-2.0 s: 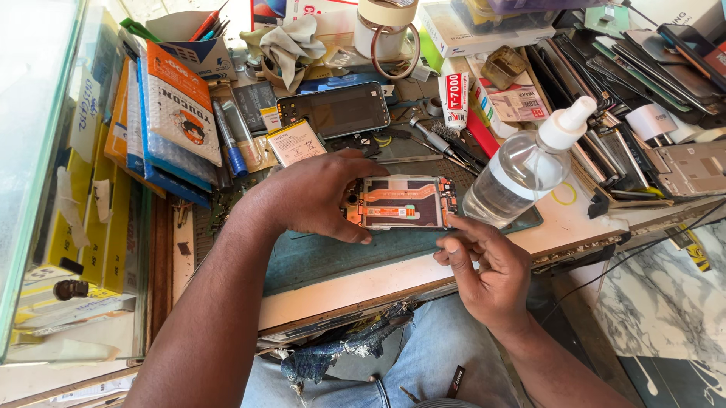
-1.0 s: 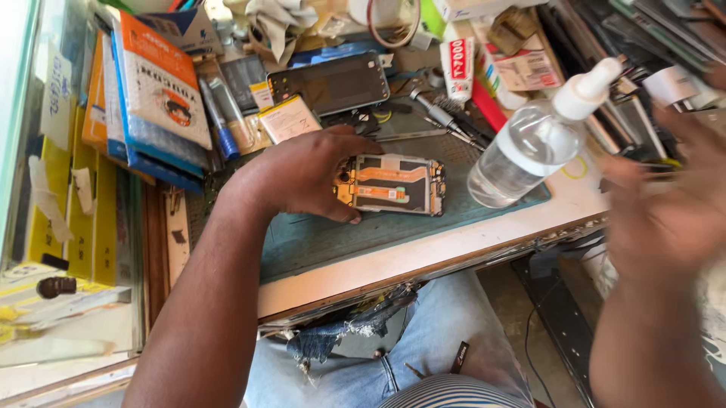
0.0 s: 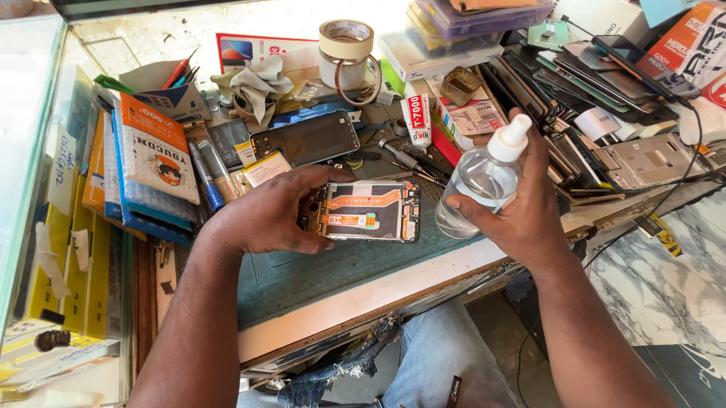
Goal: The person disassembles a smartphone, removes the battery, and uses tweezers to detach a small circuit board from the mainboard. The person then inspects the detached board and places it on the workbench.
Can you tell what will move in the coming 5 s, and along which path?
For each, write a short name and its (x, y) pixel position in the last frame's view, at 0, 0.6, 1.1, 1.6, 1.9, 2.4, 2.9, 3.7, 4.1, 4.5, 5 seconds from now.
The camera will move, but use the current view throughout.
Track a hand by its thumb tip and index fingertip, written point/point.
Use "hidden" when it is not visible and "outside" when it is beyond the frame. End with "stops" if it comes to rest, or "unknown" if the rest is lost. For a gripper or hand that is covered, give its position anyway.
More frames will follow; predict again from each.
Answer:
opened smartphone chassis with orange circuitry: (363, 211) (366, 219) (364, 225) (362, 226) (362, 228) (349, 232) (349, 236) (354, 238) (343, 240) stops
clear spray bottle with white nozzle: (483, 185) (564, 162) (561, 170) (541, 151) (541, 147) (530, 150) stops
left hand: (326, 250)/(347, 177) (332, 258)/(357, 185) (328, 262)/(355, 191) (330, 263)/(352, 193) (326, 263)/(352, 195) (317, 267)/(346, 197) (320, 276)/(341, 207) (328, 276)/(323, 231) (319, 232)/(299, 180) (224, 185)/(210, 181) (205, 252)/(200, 246)
right hand: (451, 199)/(515, 116) (520, 176)/(599, 132) (518, 176)/(598, 146) (515, 174)/(573, 125) (523, 170)/(581, 111) (438, 179)/(438, 168) (440, 179)/(440, 170) (339, 165)/(334, 151) (334, 153)/(330, 143) (357, 110)/(356, 105) (352, 129)/(358, 122)

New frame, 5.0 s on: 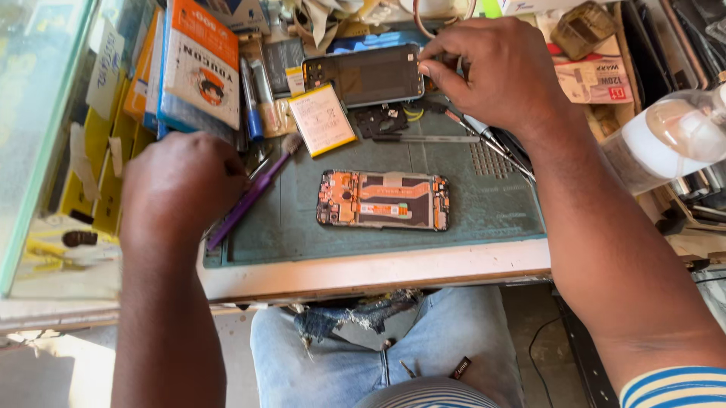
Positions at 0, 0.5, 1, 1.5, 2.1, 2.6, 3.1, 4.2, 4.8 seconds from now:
opened smartphone chassis with orange circuitry: (382, 201) (382, 201) (382, 201) (394, 201) (337, 189) (326, 223) (334, 227) (340, 212) (337, 210)
perforated metal tweezers: (256, 170) (255, 171) (379, 104) (461, 11) (475, 17) (453, 137) (447, 151) (420, 108) (434, 142)
left hand: (242, 182)/(239, 174) (244, 200)/(238, 186) (363, 139)/(353, 122) (414, 240)/(420, 163) (330, 252)/(345, 145) (342, 289)/(336, 164) (347, 290)/(343, 169) (369, 277)/(340, 189) (369, 271)/(339, 187)
right hand: (424, 70)/(433, 61) (404, 89)/(409, 81) (363, 183)/(363, 169) (418, 43)/(419, 36) (423, 28)/(416, 21) (391, 193)/(388, 175) (380, 204)/(377, 190) (386, 165)/(389, 138) (377, 194)/(385, 175)

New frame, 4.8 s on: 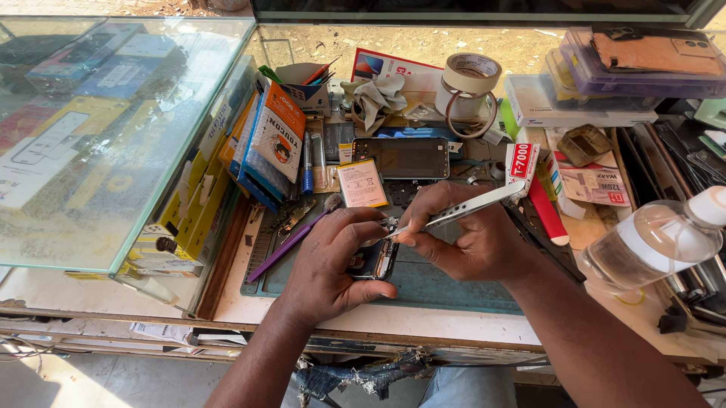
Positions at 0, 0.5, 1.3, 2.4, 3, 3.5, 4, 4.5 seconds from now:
opened smartphone chassis with orange circuitry: (374, 254) (376, 257) (377, 258) (376, 253) (377, 253) (381, 253) (384, 253) (390, 256)
perforated metal tweezers: (457, 210) (448, 186) (444, 189) (447, 181) (480, 153) (444, 167) (461, 163) (461, 229)
left hand: (396, 302)/(380, 234) (398, 307)/(383, 235) (398, 310)/(384, 236) (396, 305)/(381, 234) (395, 304)/(377, 231) (402, 302)/(381, 232) (404, 303)/(389, 230) (418, 305)/(390, 223)
right hand: (410, 242)/(419, 227) (416, 223)/(423, 208) (415, 229)/(422, 213) (424, 216)/(426, 203) (476, 156)/(453, 187) (432, 184)/(465, 199) (452, 179)/(475, 180) (465, 252)/(475, 232)

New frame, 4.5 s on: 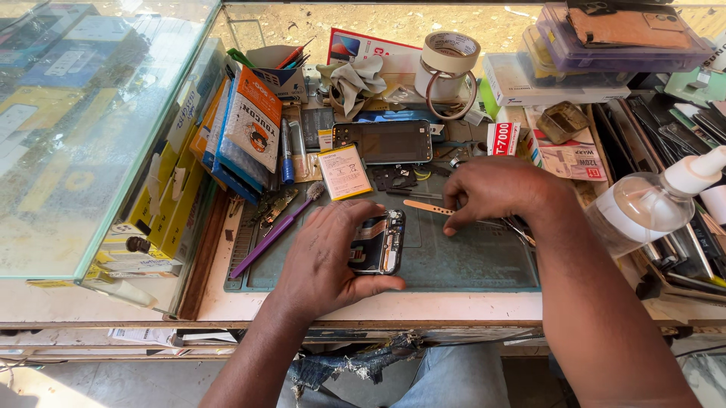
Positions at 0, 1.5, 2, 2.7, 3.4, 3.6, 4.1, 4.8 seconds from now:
left hand: (404, 289)/(373, 209) (433, 267)/(415, 198) (332, 204)/(330, 183) (332, 224)/(328, 201) (327, 224)/(323, 203) (330, 220)/(323, 208) (327, 222)/(324, 204) (330, 223)/(322, 211)
right hand: (449, 235)/(458, 214) (446, 214)/(449, 198) (431, 195)/(435, 190) (375, 232)/(378, 222) (357, 236)/(357, 233) (357, 232)/(356, 229) (367, 235)/(365, 227) (361, 226)/(366, 216)

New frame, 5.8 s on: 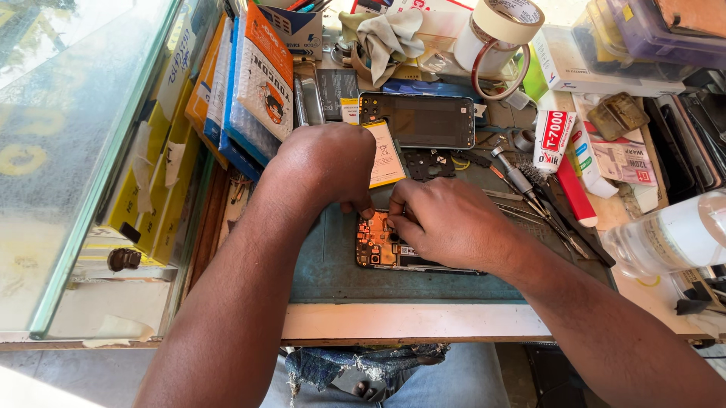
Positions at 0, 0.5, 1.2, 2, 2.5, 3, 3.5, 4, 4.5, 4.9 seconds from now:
small orange flex circuit with round black sensor: (394, 233) (391, 223) (442, 125) (433, 132) stops
left hand: (353, 217)/(342, 193) (352, 218)/(342, 190) (356, 220)/(344, 198) (377, 203)/(356, 113) (363, 186)/(358, 151) (365, 220)/(356, 183) (360, 220)/(342, 181) (361, 221)/(346, 174) (359, 221)/(337, 193) (360, 218)/(336, 194)
right hand: (397, 222)/(402, 214) (390, 228)/(382, 214) (449, 121)/(454, 113) (448, 123)/(455, 120) (425, 199)/(422, 191) (406, 232)/(400, 217) (394, 228)/(383, 219) (397, 232)/(391, 220) (397, 227)/(392, 215) (399, 234)/(398, 222)

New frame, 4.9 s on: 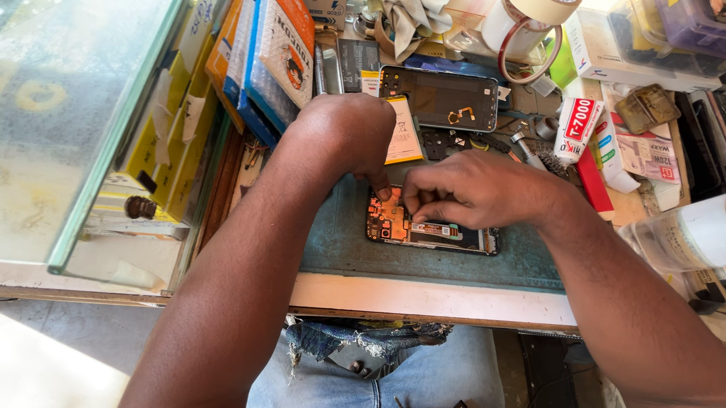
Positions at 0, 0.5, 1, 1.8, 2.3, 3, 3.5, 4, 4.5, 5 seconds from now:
left hand: (377, 201)/(354, 174) (375, 201)/(356, 176) (375, 202)/(354, 177) (376, 206)/(356, 185) (378, 206)/(356, 187) (377, 205)/(355, 185) (377, 204)/(355, 185) (376, 204)/(355, 186) (367, 193)/(368, 181) (361, 196)/(372, 185)
right hand: (418, 221)/(417, 209) (414, 230)/(407, 219) (420, 230)/(417, 215) (426, 216)/(421, 209) (425, 219)/(411, 202) (423, 237)/(418, 224) (419, 241)/(425, 226) (427, 241)/(431, 228) (428, 205)/(412, 190) (416, 202)/(409, 184)

